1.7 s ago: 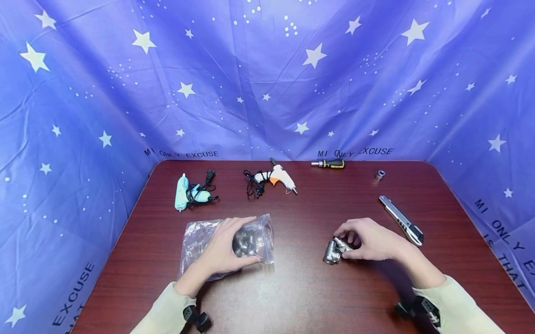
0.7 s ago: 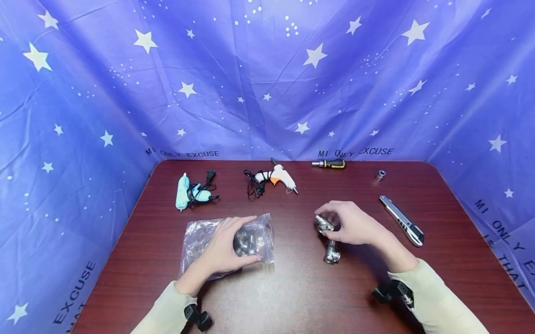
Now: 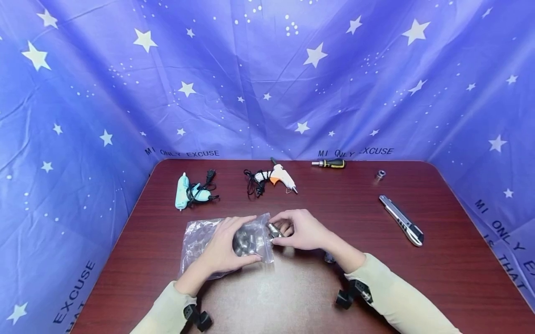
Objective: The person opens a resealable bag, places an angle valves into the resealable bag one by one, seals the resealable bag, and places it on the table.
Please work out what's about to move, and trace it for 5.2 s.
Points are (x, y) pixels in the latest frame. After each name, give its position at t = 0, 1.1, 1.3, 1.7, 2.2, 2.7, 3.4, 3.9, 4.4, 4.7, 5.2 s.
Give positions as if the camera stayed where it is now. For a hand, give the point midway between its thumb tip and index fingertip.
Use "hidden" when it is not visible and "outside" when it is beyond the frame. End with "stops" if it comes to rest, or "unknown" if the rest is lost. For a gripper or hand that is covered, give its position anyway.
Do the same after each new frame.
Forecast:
chrome angle valve: (329, 257) (329, 257) (329, 257) (329, 257) (329, 257) (333, 251) (318, 239) (282, 230) (258, 234) (248, 234) hidden
right hand: (274, 233) (264, 236) (270, 233) (296, 225) (326, 231) (333, 253) (320, 238) (285, 230) (265, 241) (256, 241) (275, 242)

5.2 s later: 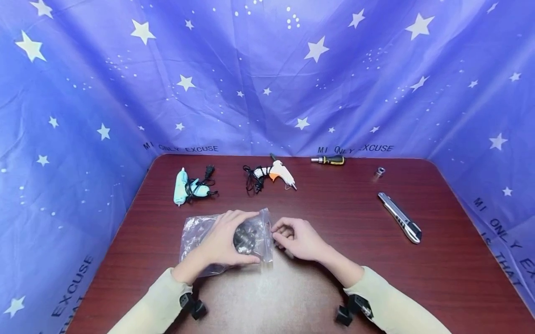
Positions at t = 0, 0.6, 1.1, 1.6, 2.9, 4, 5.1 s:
clear resealable plastic bag: (227, 241) (229, 245) (238, 239) (272, 217) (284, 228) stops
left hand: (263, 235) (269, 213) (262, 196) (249, 177) (262, 205) (270, 204) (275, 204)
right hand: (274, 238) (272, 260) (289, 245) (327, 202) (274, 204) (279, 206) (280, 206)

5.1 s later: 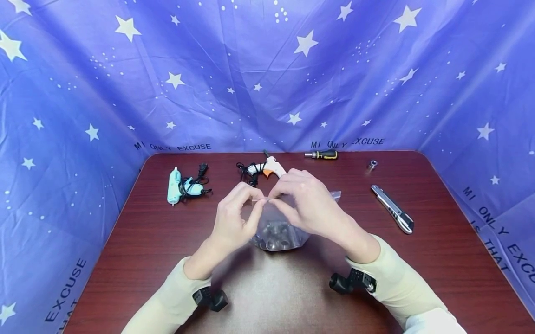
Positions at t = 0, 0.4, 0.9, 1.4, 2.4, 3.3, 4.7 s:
clear resealable plastic bag: (281, 224) (282, 222) (282, 220) (283, 218) (284, 217) (286, 216) (284, 206)
right hand: (273, 202) (281, 199) (294, 194) (296, 193) (321, 192) (339, 193) (302, 222)

